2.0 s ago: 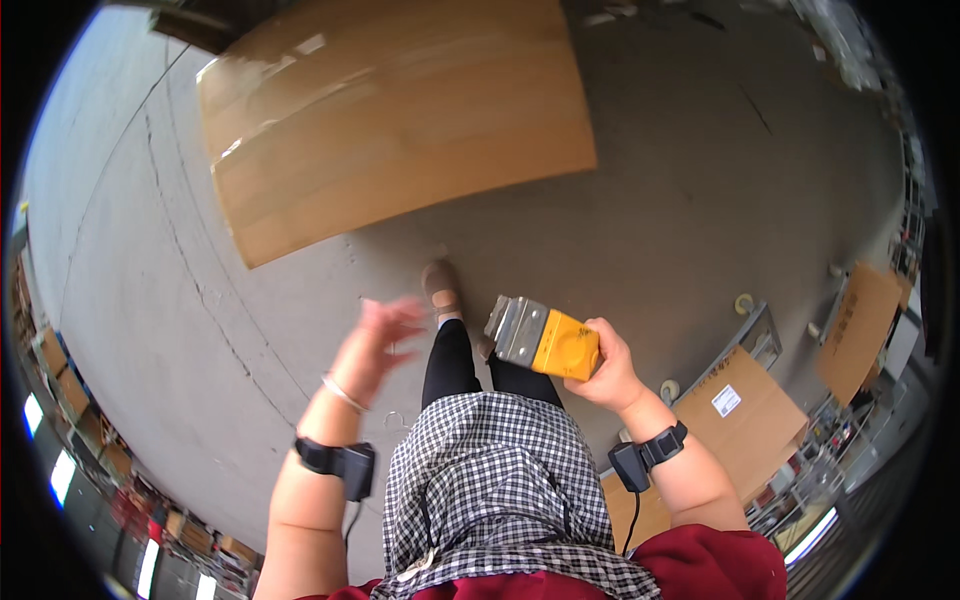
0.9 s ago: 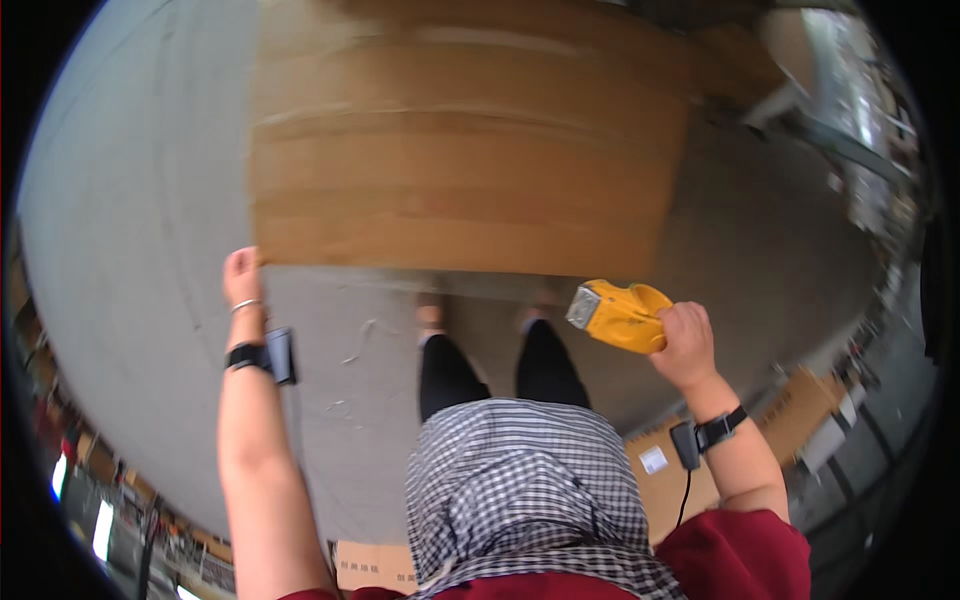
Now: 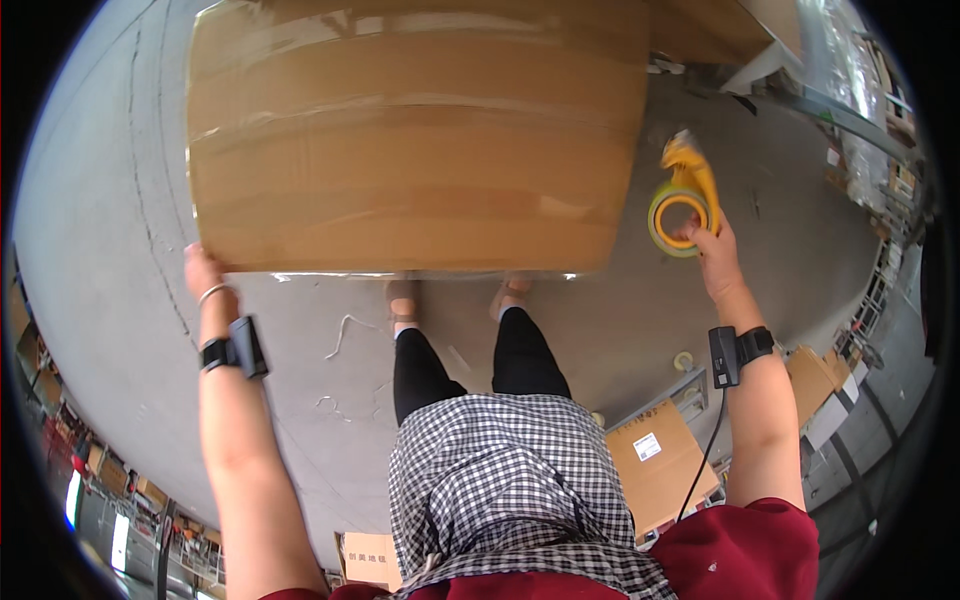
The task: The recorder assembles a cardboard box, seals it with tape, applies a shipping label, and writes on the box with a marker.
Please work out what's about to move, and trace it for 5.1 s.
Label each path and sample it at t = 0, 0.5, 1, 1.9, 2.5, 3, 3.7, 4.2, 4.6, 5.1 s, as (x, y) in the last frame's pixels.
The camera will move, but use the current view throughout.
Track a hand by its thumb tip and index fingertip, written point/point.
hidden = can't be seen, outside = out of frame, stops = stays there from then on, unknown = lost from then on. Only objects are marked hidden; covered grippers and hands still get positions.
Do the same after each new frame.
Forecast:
large cardboard box: (413, 132) (413, 132) (413, 130) (233, 302) (233, 302) (233, 302) (233, 302) (233, 302) (233, 302) (319, 217)
yellow tape dispenser: (684, 198) (545, 162) (560, 162) (437, 399) (508, 199) (430, 429) (536, 228) (352, 259) (331, 273) (419, 285)
left hand: (195, 244)/(211, 246) (581, 241)/(555, 232) (540, 233)/(569, 222) (364, 401)/(366, 403) (276, 375)/(267, 375) (369, 439)/(378, 434) (299, 389)/(300, 392) (343, 364)/(364, 334) (387, 342)/(377, 338) (356, 378)/(375, 374)
right hand: (685, 231)/(690, 215) (567, 189)/(553, 166) (579, 193)/(567, 172) (486, 397)/(470, 381) (550, 205)/(529, 186) (464, 424)/(440, 419) (569, 241)/(558, 222) (382, 281)/(363, 262) (351, 299)/(337, 281) (445, 318)/(411, 272)

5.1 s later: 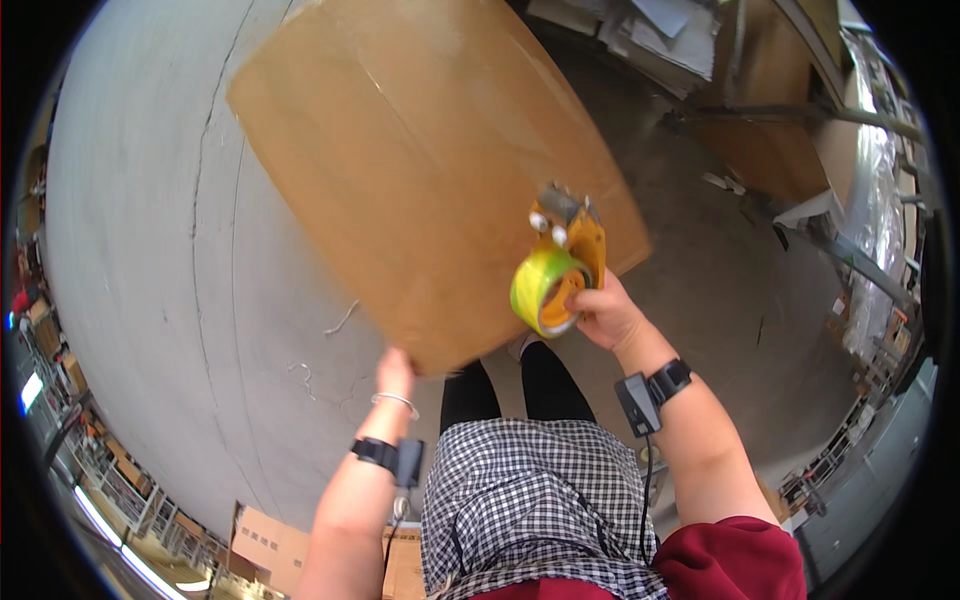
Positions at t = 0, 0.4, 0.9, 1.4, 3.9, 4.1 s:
large cardboard box: (435, 180) (494, 179) (494, 179) (494, 179) (494, 179) (644, 300)
yellow tape dispenser: (558, 267) (665, 345) (629, 447) (549, 433) (497, 440) (554, 464)
left hand: (398, 346)/(414, 351) (642, 283)/(639, 307) (736, 175)/(724, 156) (700, 156)/(712, 134) (568, 452)/(555, 450) (698, 322)/(726, 299)
right hand: (571, 303)/(551, 255) (664, 365)/(692, 333) (620, 458)/(642, 436) (546, 449)/(566, 425) (495, 442)/(499, 442) (547, 464)/(549, 465)

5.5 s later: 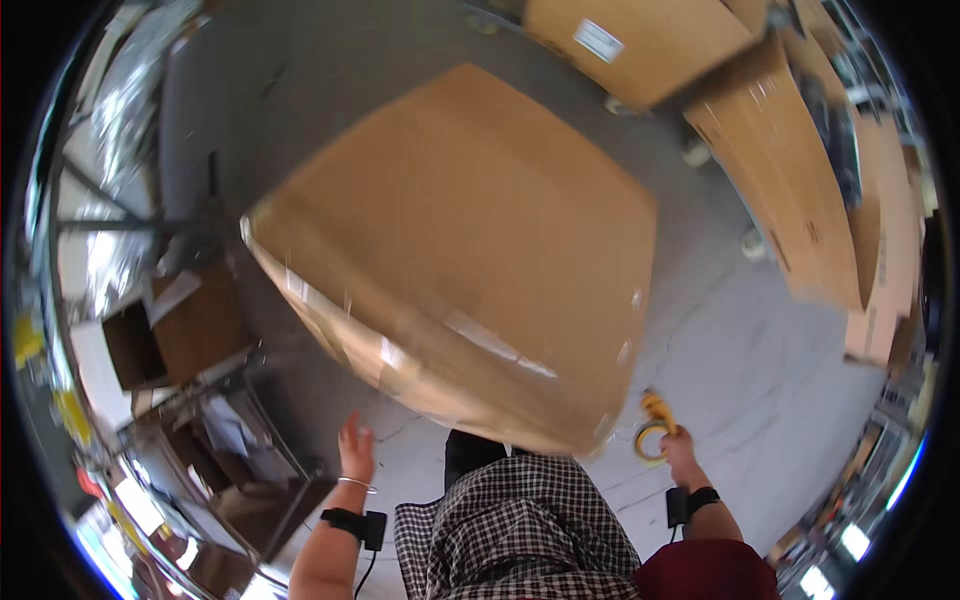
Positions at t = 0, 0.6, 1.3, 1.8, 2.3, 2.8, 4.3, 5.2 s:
large cardboard box: (465, 262) (382, 419) (351, 403) (259, 190) (262, 133) stops
yellow tape dispenser: (654, 429) (434, 388) (327, 383) (170, 160) (125, 416) (138, 544) (158, 552) (158, 552)
white shipping label: hidden hidden hidden hidden hidden hidden (39, 341) (172, 194)
left hand: (375, 429)/(361, 405) (240, 413)/(210, 406) (369, 528)/(360, 523) (246, 428)/(251, 401) (143, 481)/(156, 454) (152, 545)/(159, 544) unknown
right hand: (661, 440)/(663, 430) (480, 372)/(462, 352) (360, 376)/(342, 350) (186, 149)/(187, 130) (140, 400)/(145, 389) (69, 351)/(60, 346) unknown

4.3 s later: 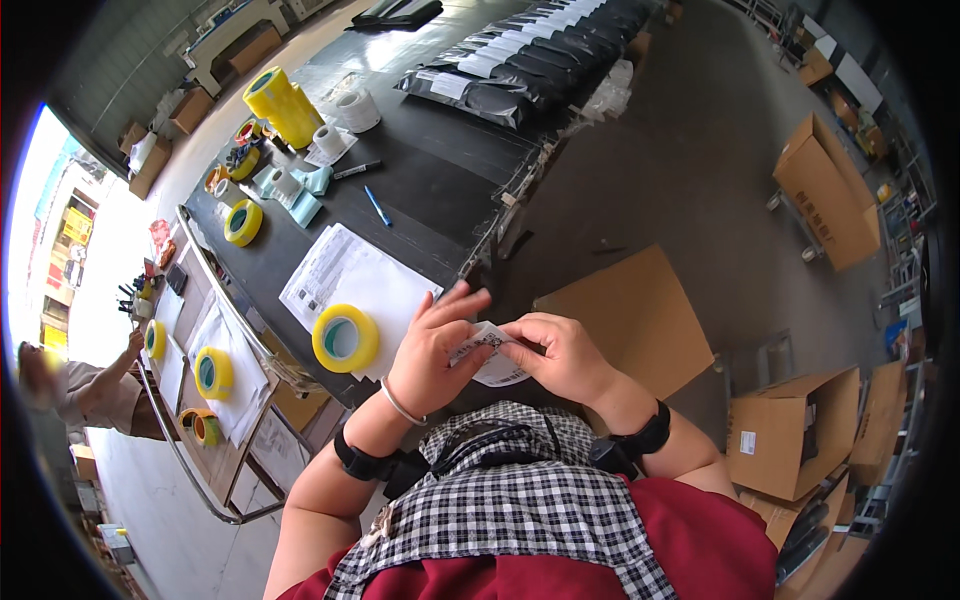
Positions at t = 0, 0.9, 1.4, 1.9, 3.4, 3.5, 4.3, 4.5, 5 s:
white shipping label: (492, 354) (614, 387) (588, 376) (588, 360) (588, 353) stops
left hand: (485, 346)/(476, 341) (464, 365)/(456, 350) (540, 330)/(543, 313) (582, 356)/(599, 332) (583, 376)/(600, 364) (586, 373)/(601, 364) (597, 382)/(600, 381) (597, 387)/(604, 385) (589, 377)/(592, 376)
right hand: (505, 349)/(500, 329) (634, 374)/(636, 372) (611, 378)/(613, 377) (610, 364)/(613, 364) (616, 392)/(643, 391) stops

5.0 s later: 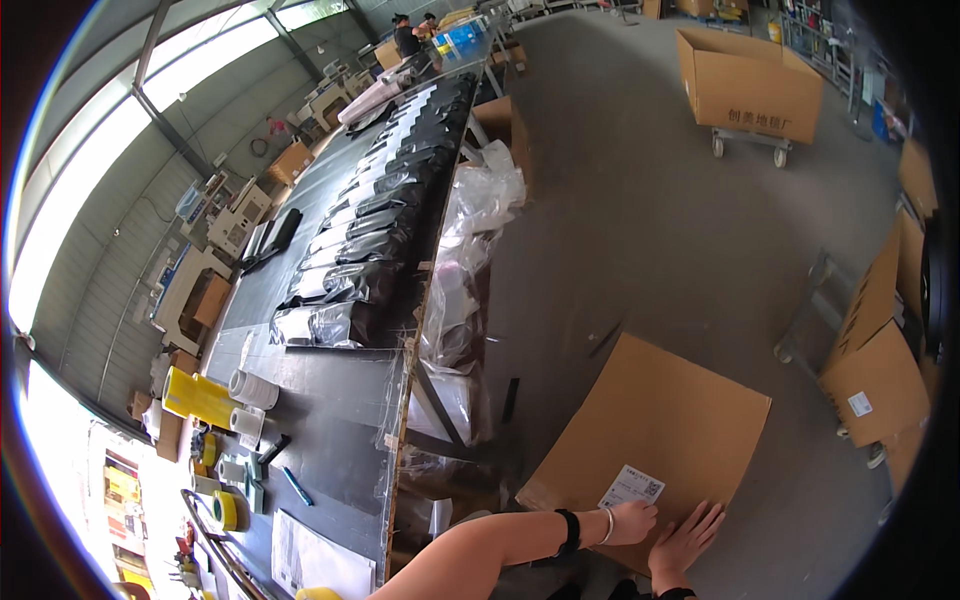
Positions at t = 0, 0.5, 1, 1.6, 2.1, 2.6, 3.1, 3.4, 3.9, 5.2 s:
large cardboard box: (657, 447) (657, 447) (654, 462) (567, 480) (560, 480) stops
left hand: (632, 531)/(635, 526) (632, 533)/(632, 531) (566, 498)/(534, 481) (549, 556)/(508, 557) (556, 547)/(516, 548) (556, 551)/(515, 550) (554, 551)/(514, 550) (555, 550)/(514, 549) (555, 550)/(513, 548) (553, 565)/(496, 572)
right hand: (675, 526)/(709, 505) (674, 524)/(709, 502) (690, 517)/(734, 506) (639, 491)/(649, 459) (613, 511)/(620, 499) (616, 511)/(622, 504) (631, 505)/(642, 500) (638, 497)/(646, 497) (680, 464)/(679, 471) (622, 501)/(620, 514)

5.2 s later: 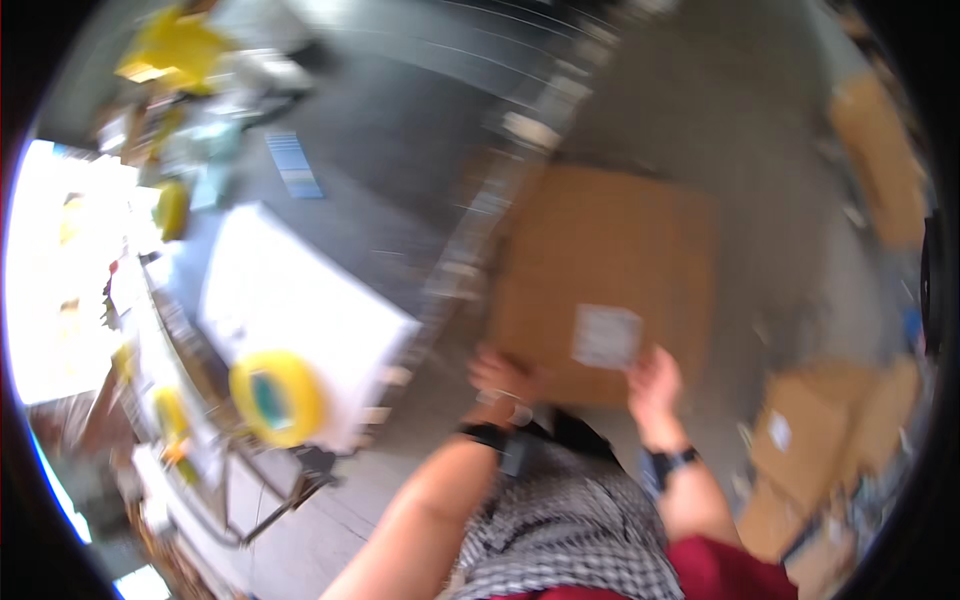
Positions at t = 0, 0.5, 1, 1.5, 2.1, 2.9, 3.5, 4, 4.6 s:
left hand: (545, 372)/(480, 351) (557, 365)/(508, 337) (560, 362)/(511, 334) (559, 364)/(511, 337) (559, 364)/(510, 337) (559, 365)/(511, 336) (564, 367)/(514, 338) (543, 371)/(487, 338) unknown
right hand: (662, 348)/(652, 360) (683, 327)/(670, 342) (682, 339)/(671, 352) (683, 339)/(672, 354) (685, 341)/(672, 355) (684, 335)/(671, 347) (690, 338)/(678, 348) (671, 356)/(658, 368) (669, 348)/(653, 364)

